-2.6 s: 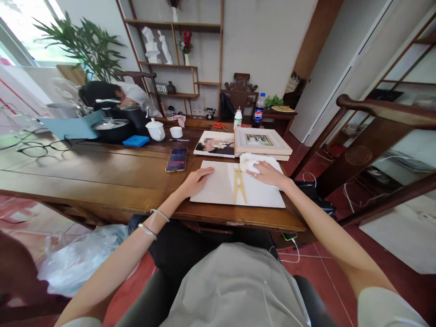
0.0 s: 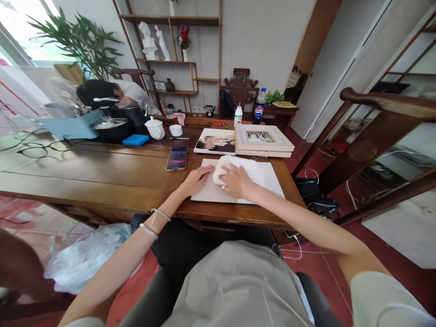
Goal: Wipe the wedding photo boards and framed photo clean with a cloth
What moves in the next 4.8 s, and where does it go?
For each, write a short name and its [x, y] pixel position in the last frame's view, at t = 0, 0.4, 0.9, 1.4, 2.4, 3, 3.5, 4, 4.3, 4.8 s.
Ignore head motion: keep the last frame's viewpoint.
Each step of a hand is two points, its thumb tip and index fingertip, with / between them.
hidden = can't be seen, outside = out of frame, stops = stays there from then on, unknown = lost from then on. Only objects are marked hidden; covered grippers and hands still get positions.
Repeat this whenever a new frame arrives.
white cleaning cloth: [238, 173] [228, 191] [234, 165] [238, 163] [262, 165] [264, 172] [267, 182] [264, 172] [264, 171] [267, 183]
right hand: [222, 186]/[220, 182] [208, 210]/[207, 202] [222, 170]/[219, 168] [229, 162]/[226, 159] [263, 179]/[256, 180] [270, 186]/[262, 186] [276, 199]/[266, 200] [259, 187]/[260, 189] [257, 187]/[257, 189] [264, 200]/[266, 203]

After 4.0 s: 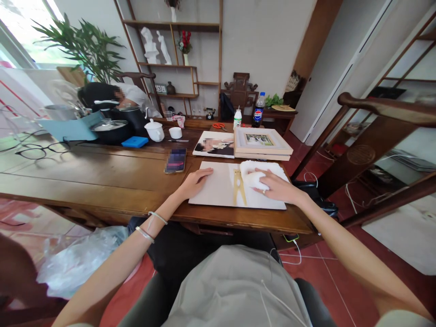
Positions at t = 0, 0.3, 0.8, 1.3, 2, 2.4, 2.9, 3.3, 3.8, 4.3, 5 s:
white cleaning cloth: [262, 175] [262, 174] [265, 186] [265, 181] [258, 165] [256, 199] [245, 165] [244, 197] [234, 170] [234, 180] [246, 165]
right hand: [257, 190]/[259, 192] [256, 190]/[256, 192] [262, 203]/[264, 206] [257, 196]/[258, 197] [244, 171]/[247, 174] [256, 221]/[246, 223] [232, 172]/[232, 172] [234, 221]/[230, 218] [217, 181]/[214, 178] [224, 193]/[217, 188] [242, 166]/[237, 165]

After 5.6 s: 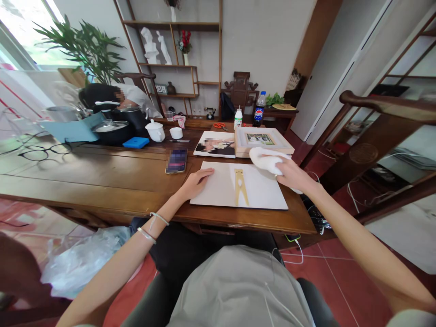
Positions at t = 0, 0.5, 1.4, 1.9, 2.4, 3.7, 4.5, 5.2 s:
white cleaning cloth: [272, 163] [267, 184] [271, 194] [263, 168] [272, 203] [242, 171] [235, 172] [232, 167]
right hand: [277, 176]/[273, 177] [276, 201]/[266, 204] [278, 216]/[272, 221] [252, 181]/[254, 180] [271, 226]/[268, 230] [233, 183]/[228, 181] [217, 183]/[215, 177] [220, 171]/[216, 168]

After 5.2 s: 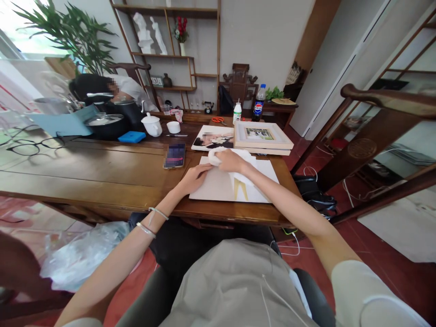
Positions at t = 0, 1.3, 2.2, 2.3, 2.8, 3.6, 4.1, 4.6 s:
white cleaning cloth: [232, 161] [269, 159] [262, 166] [261, 161] [272, 191] [254, 188] [250, 178] [244, 168]
right hand: [219, 165]/[215, 162] [272, 172]/[261, 173] [259, 180]/[256, 181] [255, 173]/[253, 172] [268, 202]/[267, 205] [253, 208]/[245, 209] [243, 195]/[236, 193] [233, 180]/[230, 178]

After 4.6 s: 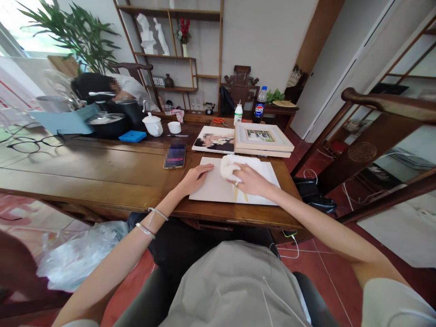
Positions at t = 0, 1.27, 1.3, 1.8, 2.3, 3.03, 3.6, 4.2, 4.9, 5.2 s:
white cleaning cloth: [244, 170] [223, 195] [224, 194] [221, 193] [230, 163] [272, 167] [268, 168] [275, 192] [271, 187] [267, 177]
right hand: [233, 181]/[230, 179] [202, 214]/[203, 211] [204, 212]/[205, 209] [202, 210]/[203, 209] [221, 165]/[217, 164] [270, 172]/[264, 172] [272, 179]/[263, 182] [286, 211]/[275, 217] [277, 204]/[266, 208] [266, 191]/[261, 193]

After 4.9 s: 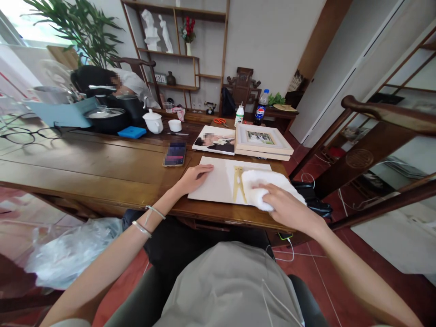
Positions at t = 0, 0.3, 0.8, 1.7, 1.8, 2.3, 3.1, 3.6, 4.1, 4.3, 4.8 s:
white cleaning cloth: [270, 189] [266, 179] [255, 191] [244, 184] [241, 175] [226, 191] [248, 164] [218, 172] [274, 185] [258, 179] [239, 181]
left hand: [209, 173]/[216, 169] [209, 173]/[216, 169] [209, 173]/[215, 169] [209, 174]/[215, 169] [209, 173]/[216, 169] [207, 175]/[215, 168] [204, 172]/[206, 169] [188, 154]/[195, 163] [201, 159]/[202, 162] [200, 155]/[203, 161] [198, 147]/[202, 158]
right hand: [275, 206]/[265, 210] [264, 193]/[260, 195] [251, 212]/[241, 213] [231, 205]/[226, 199] [227, 191]/[223, 184] [211, 211]/[206, 204] [241, 172]/[236, 168] [212, 188]/[205, 187] [268, 196]/[264, 197] [247, 197]/[244, 198] [213, 207]/[220, 198]

